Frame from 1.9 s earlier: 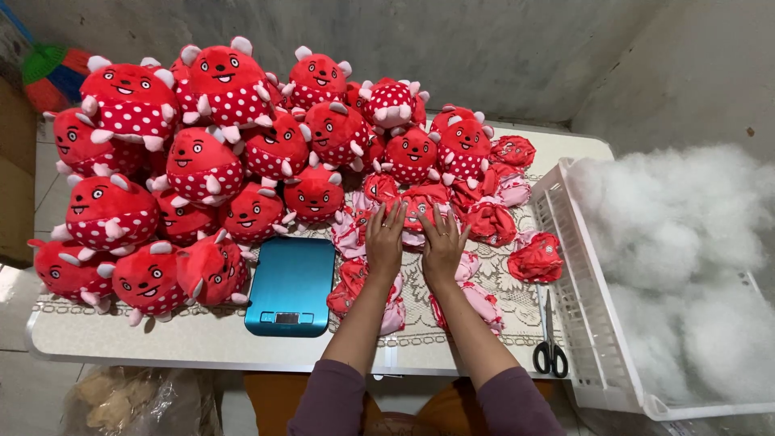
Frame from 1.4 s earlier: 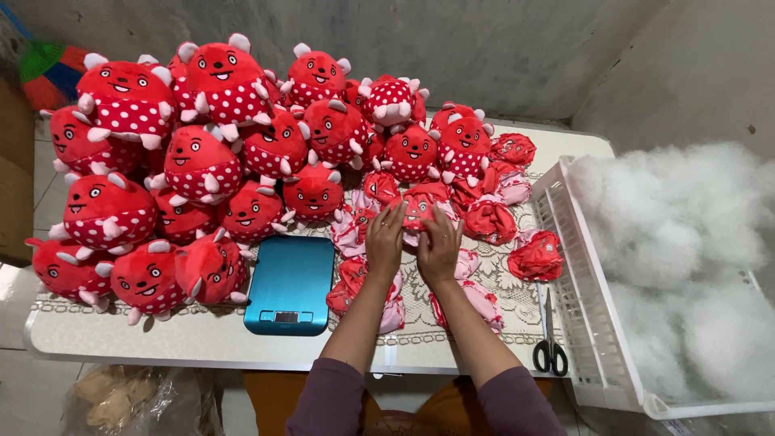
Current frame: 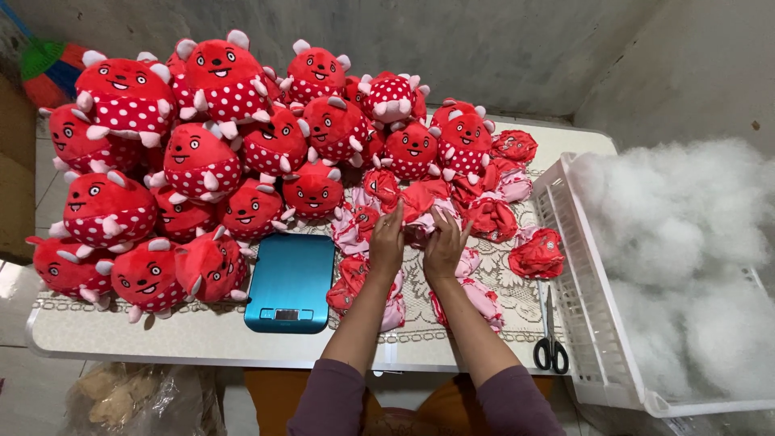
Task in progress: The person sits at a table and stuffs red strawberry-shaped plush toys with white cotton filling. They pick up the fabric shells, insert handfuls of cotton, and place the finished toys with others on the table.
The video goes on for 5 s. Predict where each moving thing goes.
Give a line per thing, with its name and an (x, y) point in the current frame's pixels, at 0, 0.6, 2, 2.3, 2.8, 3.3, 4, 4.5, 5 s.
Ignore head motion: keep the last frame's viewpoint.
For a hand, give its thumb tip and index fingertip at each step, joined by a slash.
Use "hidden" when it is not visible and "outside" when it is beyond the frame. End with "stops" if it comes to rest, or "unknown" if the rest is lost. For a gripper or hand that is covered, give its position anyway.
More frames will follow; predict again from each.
left hand: (399, 228)/(402, 202) (402, 222)/(406, 203) (412, 224)/(416, 211) (403, 223)/(413, 213) (403, 225)/(411, 221) (422, 233)/(413, 227) (413, 224)/(427, 209) (403, 226)/(413, 207) (403, 226)/(408, 203)
right hand: (437, 227)/(432, 224) (426, 233)/(435, 210) (433, 226)/(434, 209) (438, 227)/(437, 205) (428, 226)/(428, 208) (444, 231)/(441, 225) (437, 233)/(439, 228) (433, 226)/(437, 221) (429, 228)/(426, 215)

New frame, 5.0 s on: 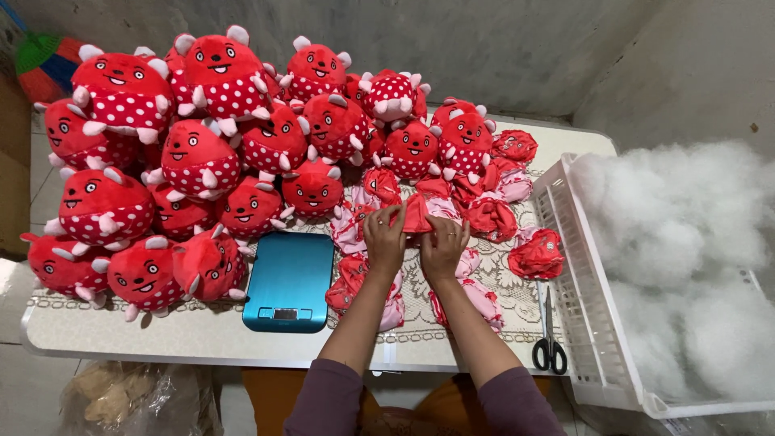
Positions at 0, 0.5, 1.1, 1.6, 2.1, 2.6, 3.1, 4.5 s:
left hand: (402, 226)/(407, 203) (412, 227)/(418, 210) (410, 229)/(420, 210) (412, 232)/(419, 221) (425, 227)/(421, 218) (409, 216)/(404, 211) (410, 216)/(406, 210) (407, 210)/(400, 202)
right hand: (428, 228)/(425, 215) (413, 217)/(422, 217) (420, 215)/(426, 217) (433, 215)/(437, 211) (432, 217)/(429, 208) (412, 225)/(413, 211) (418, 220)/(419, 212) (406, 230)/(415, 204)

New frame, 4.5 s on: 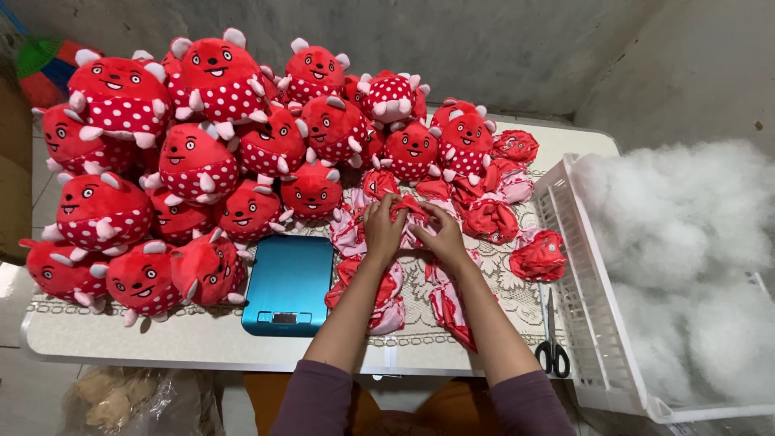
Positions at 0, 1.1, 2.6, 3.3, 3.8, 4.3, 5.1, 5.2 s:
red and pink plush toy shell: (411, 217) (415, 217) (428, 215) (409, 218) (412, 215) (415, 216) (407, 226) (405, 228)
left hand: (407, 211)/(400, 203) (412, 212)/(411, 200) (424, 227)/(418, 220) (399, 212)/(396, 207) (407, 212)/(401, 206) (415, 216)/(410, 211) (400, 227)/(391, 205) (399, 226)/(392, 203)
right hand: (406, 231)/(415, 204) (399, 246)/(409, 221) (430, 214)/(436, 209) (405, 223)/(414, 223) (411, 222)/(416, 202) (418, 208)/(421, 204) (412, 225)/(409, 218) (404, 234)/(404, 218)

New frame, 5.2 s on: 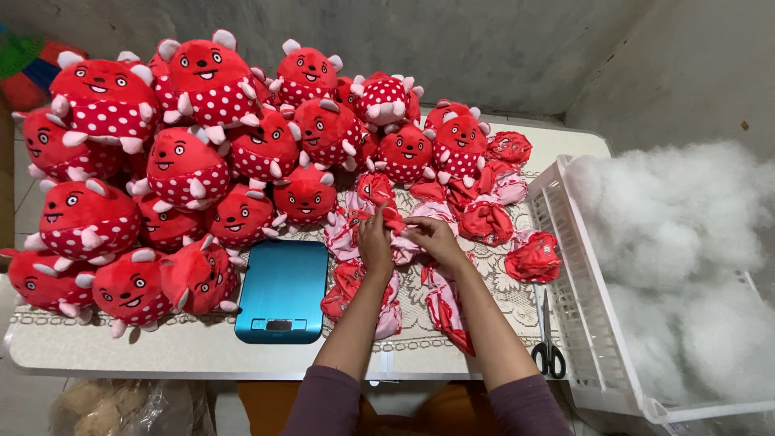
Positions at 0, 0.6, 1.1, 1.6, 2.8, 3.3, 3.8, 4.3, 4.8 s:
left hand: (393, 230)/(386, 207) (389, 230)/(388, 204) (397, 231)/(396, 205) (402, 229)/(399, 205) (409, 233)/(398, 224) (391, 224)/(381, 215) (402, 228)/(398, 210) (403, 231)/(397, 218) (397, 228)/(390, 214)
right hand: (399, 238)/(398, 222) (402, 231)/(398, 231) (404, 248)/(409, 240) (406, 223)/(412, 221) (418, 230)/(424, 230) (397, 248)/(405, 218) (404, 235)/(409, 221) (409, 222)/(416, 211) (401, 239)/(405, 217)

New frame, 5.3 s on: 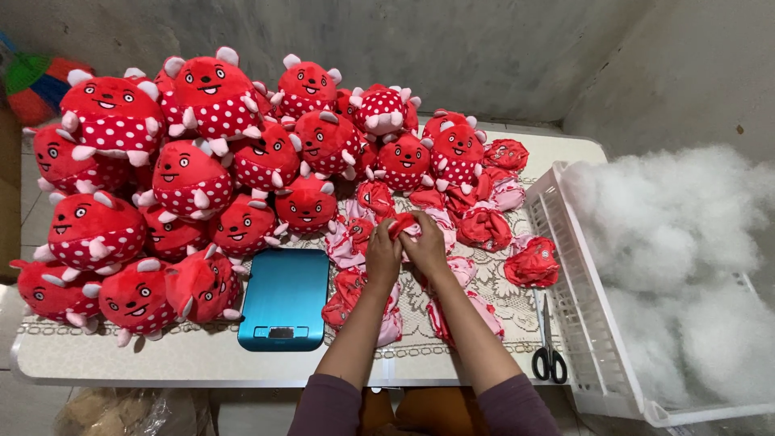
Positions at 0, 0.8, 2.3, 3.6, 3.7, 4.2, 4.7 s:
right hand: (399, 232)/(407, 213) (407, 238)/(408, 231) (406, 238)/(414, 235) (400, 248)/(410, 240) (400, 243)/(410, 239) (403, 232)/(411, 228) (398, 267)/(406, 222)

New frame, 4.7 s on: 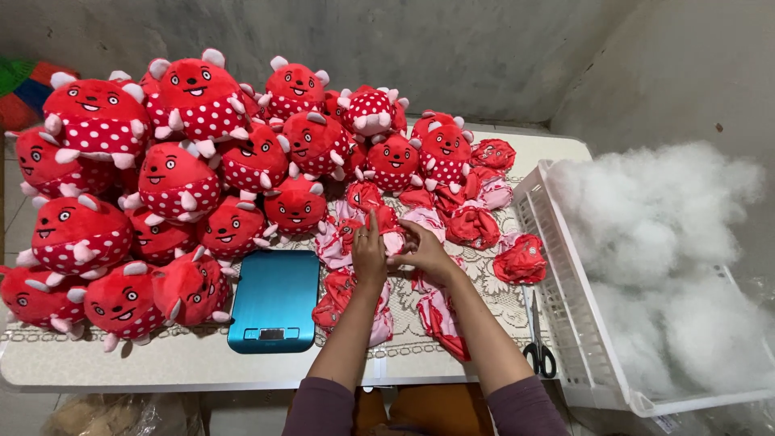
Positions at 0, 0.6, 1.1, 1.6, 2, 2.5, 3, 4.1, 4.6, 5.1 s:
red and pink plush toy shell: (390, 233) (404, 226) (392, 232) (390, 230) (392, 229) (400, 225) (401, 222) (394, 219) (402, 221) (405, 228)
left hand: (381, 235)/(373, 211) (397, 237)/(398, 220) (379, 234)/(378, 215) (377, 235)/(381, 222) (381, 236)/(382, 226) (393, 237)/(388, 238) (393, 238)/(387, 233) (381, 239)/(377, 213) (390, 237)/(391, 222) (393, 240)/(383, 212)
right hand: (389, 268)/(397, 223) (399, 233)/(412, 224) (399, 233)/(402, 219) (386, 247)/(399, 225) (391, 231)/(396, 217) (394, 237)/(406, 225) (403, 235)/(407, 208) (401, 238)/(400, 218) (394, 240)/(405, 229) (422, 238)/(420, 245)

